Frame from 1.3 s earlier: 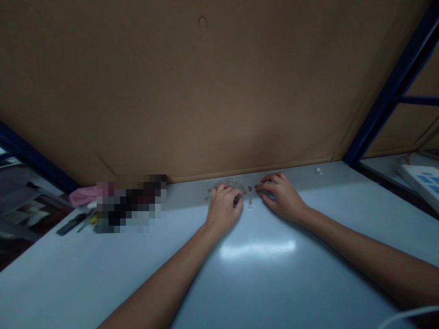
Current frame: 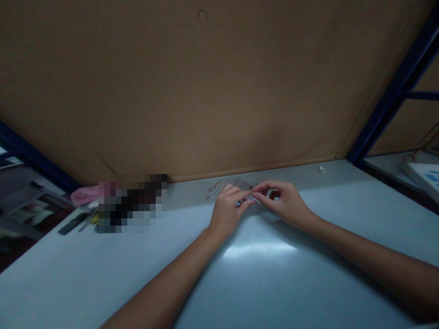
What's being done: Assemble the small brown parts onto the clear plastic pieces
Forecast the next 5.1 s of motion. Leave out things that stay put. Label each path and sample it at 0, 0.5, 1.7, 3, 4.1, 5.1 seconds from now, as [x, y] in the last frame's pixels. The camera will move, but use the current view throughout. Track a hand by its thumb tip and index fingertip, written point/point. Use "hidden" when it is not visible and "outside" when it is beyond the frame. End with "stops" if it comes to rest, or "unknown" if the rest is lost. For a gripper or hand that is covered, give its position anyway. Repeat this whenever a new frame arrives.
left hand: [257, 201]/[255, 198] [254, 200]/[253, 199] [255, 196]/[255, 190] [251, 194]/[246, 186] [240, 195]/[236, 186] [234, 193]/[236, 194]
right hand: [254, 195]/[252, 194] [252, 197]/[253, 198] [256, 190]/[255, 188] [257, 189]/[256, 186] [262, 186]/[258, 186] [264, 190]/[259, 190]

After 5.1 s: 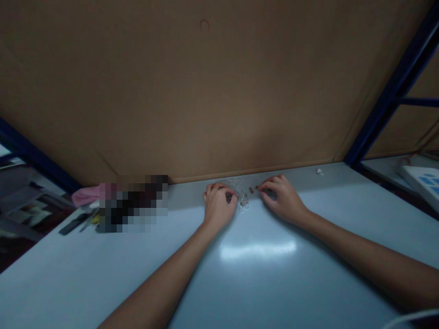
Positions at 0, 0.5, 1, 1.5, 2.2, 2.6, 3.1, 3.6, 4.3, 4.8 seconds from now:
clear plastic piece: hidden hidden [234, 188] [250, 190] [250, 192] [250, 193] [252, 195] [253, 199] [252, 198] [229, 188]
small brown part: hidden hidden hidden hidden hidden [268, 191] [255, 192] [255, 197] [254, 196] hidden
left hand: [234, 195]/[235, 196] [235, 195]/[235, 195] [234, 190]/[234, 190] [250, 194]/[251, 192] [250, 196]/[251, 194] [248, 196]/[250, 195] [252, 198]/[253, 195] [253, 199]/[256, 197] [253, 201]/[253, 196] [229, 189]/[229, 188]
right hand: [263, 192]/[258, 192] [266, 190]/[262, 189] [266, 190]/[264, 189] [267, 191]/[273, 188] [271, 192]/[269, 193] [273, 192]/[271, 195] [256, 193]/[255, 193] [259, 195]/[258, 199] [255, 197]/[254, 196] [265, 191]/[257, 190]

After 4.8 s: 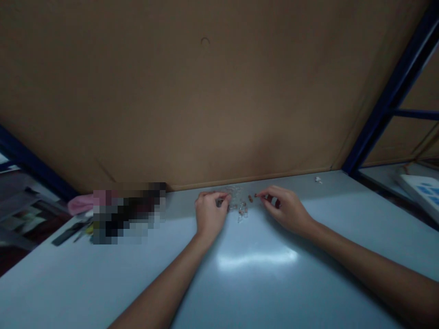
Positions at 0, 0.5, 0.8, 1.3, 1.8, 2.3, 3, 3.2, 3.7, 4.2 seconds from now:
clear plastic piece: hidden hidden hidden [236, 197] [250, 200] [252, 201] [252, 201] [252, 203] [253, 205] [254, 210]
small brown part: hidden hidden hidden hidden hidden [261, 200] [259, 199] [255, 198] [257, 205] [257, 208]
left hand: [229, 197]/[229, 196] [237, 201]/[238, 195] [238, 202]/[240, 201] [236, 201]/[238, 197] [250, 205]/[252, 201] [250, 205]/[253, 202] [251, 206]/[253, 203] [252, 208]/[254, 203] [252, 209]/[254, 203] [254, 211]/[259, 207]
right hand: [265, 200]/[257, 198] [266, 200]/[258, 198] [267, 200]/[259, 198] [272, 197]/[269, 194] [273, 199]/[269, 197] [264, 201]/[264, 201] [260, 201]/[258, 203] [257, 198]/[256, 199] [256, 206]/[257, 206] [258, 209]/[256, 211]

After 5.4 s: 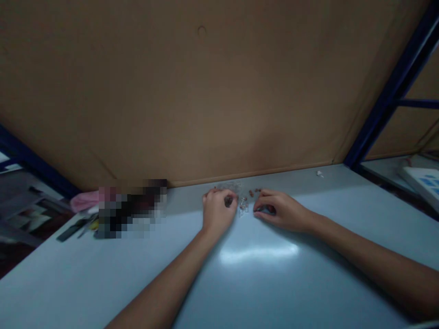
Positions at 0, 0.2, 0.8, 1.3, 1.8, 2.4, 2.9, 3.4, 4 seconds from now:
left hand: [234, 200]/[238, 199] [235, 201]/[238, 199] [217, 193]/[220, 190] [215, 192]/[218, 190] [203, 187]/[204, 185] [214, 196]/[213, 198] [215, 192]/[219, 191] [222, 194]/[220, 196] [221, 191]/[219, 195]

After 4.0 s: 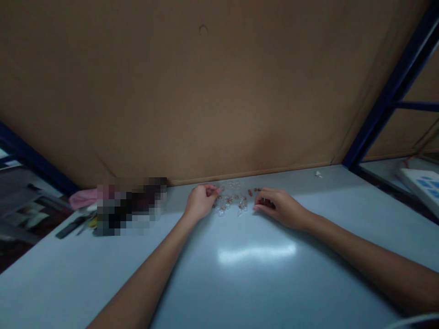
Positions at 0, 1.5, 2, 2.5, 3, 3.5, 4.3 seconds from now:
clear plastic piece: hidden hidden hidden [226, 193] [244, 195] [251, 197] [252, 197]
left hand: [220, 190]/[218, 194] [227, 194]/[228, 194] [228, 195]/[230, 193] [227, 192]/[227, 190] [245, 195]/[240, 195] [254, 199]/[249, 198] [254, 197]/[247, 199]
right hand: [255, 208]/[258, 209] [254, 202]/[258, 204] [255, 203]/[258, 205] [255, 200]/[257, 202] [255, 194]/[257, 196] [256, 195]/[253, 184] [255, 198]/[253, 186]

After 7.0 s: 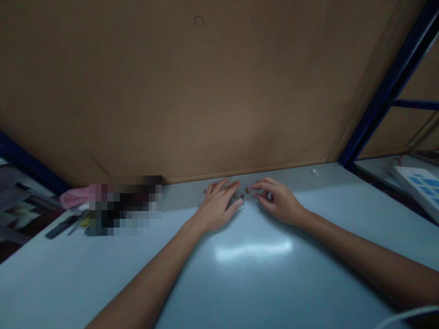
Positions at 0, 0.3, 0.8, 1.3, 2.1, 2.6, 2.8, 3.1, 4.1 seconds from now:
left hand: [242, 202]/[242, 184] [241, 200]/[244, 191] [246, 207]/[242, 196] [241, 196]/[243, 191] [244, 197]/[244, 192] [245, 197]/[242, 195] stops
right hand: [259, 197]/[249, 191] [259, 195]/[250, 191] [259, 197]/[249, 192] [254, 201]/[245, 195] [254, 198]/[250, 198] [251, 190]/[250, 191] [250, 191]/[250, 192] stops

